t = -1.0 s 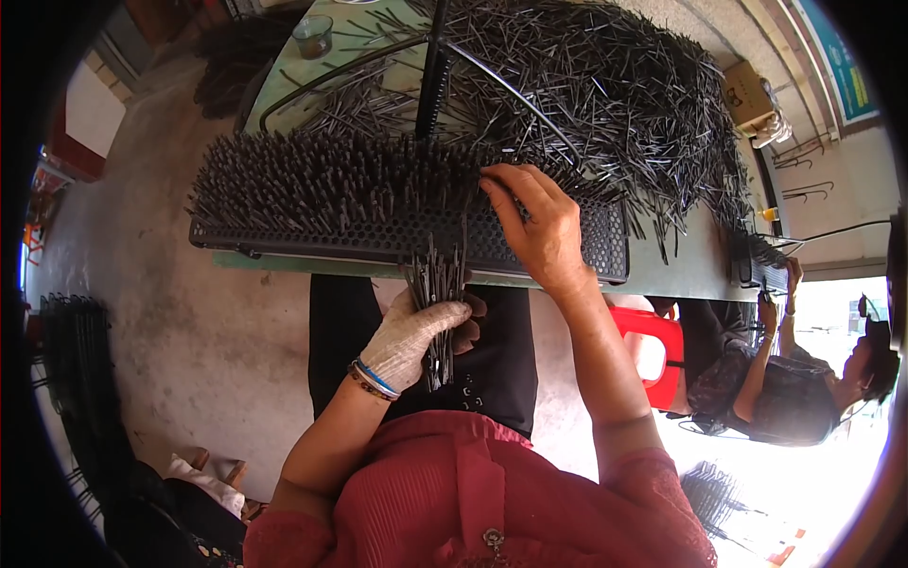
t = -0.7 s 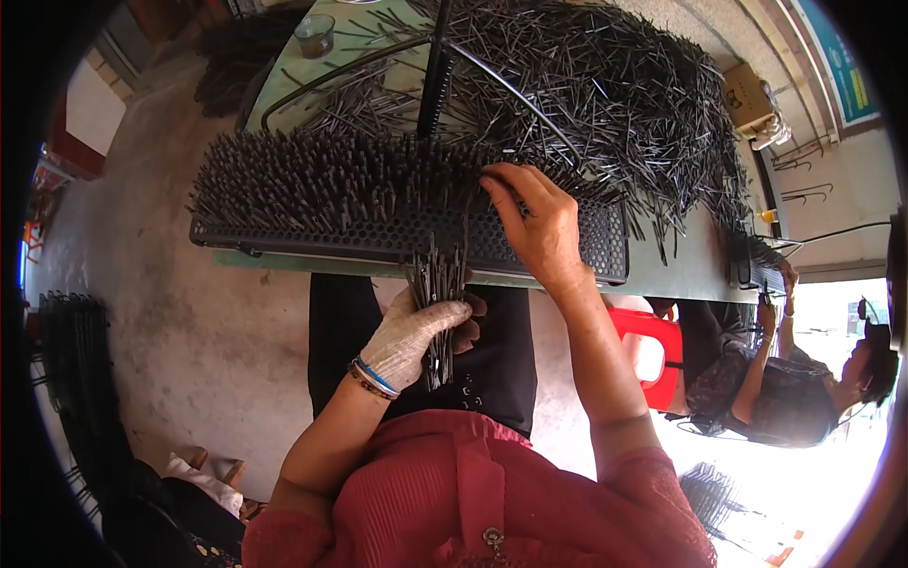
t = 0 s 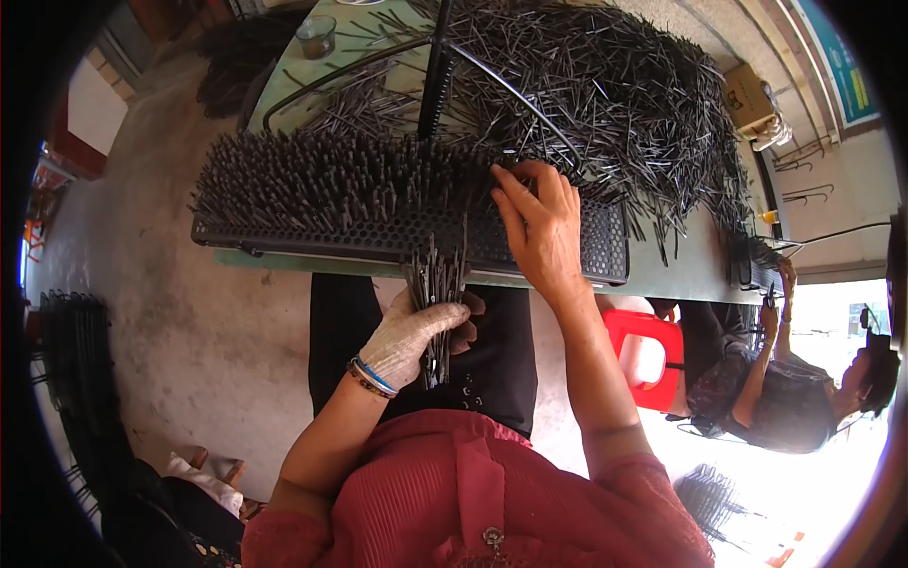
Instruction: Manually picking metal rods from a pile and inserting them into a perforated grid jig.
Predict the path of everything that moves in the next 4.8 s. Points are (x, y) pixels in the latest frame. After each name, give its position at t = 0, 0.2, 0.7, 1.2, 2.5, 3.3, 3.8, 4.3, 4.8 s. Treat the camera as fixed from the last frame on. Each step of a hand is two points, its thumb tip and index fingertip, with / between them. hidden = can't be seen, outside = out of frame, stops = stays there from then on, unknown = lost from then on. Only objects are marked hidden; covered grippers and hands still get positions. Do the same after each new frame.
bundle of dark metal rods: (436, 301) (436, 301) (434, 300) (433, 299) (377, 286) (415, 292) (418, 300) (411, 286) (412, 290)
thin dark metal rod: hidden hidden hidden hidden hidden hidden (455, 295) (475, 188) (440, 189)
left hand: (460, 311)/(461, 278) (460, 312)/(463, 278) (459, 310)/(463, 278) (455, 299)/(461, 292) (416, 292)/(411, 252) (445, 315)/(451, 295) (448, 321)/(452, 307) (435, 298)/(441, 292) (436, 302)/(443, 300)
right hand: (505, 194)/(504, 169) (507, 196)/(511, 172) (492, 188)/(494, 168) (491, 196)/(491, 174) (473, 241)/(465, 216) (437, 275)/(444, 267) (455, 266)/(462, 274) (491, 175)/(493, 169) (450, 186)/(461, 175)

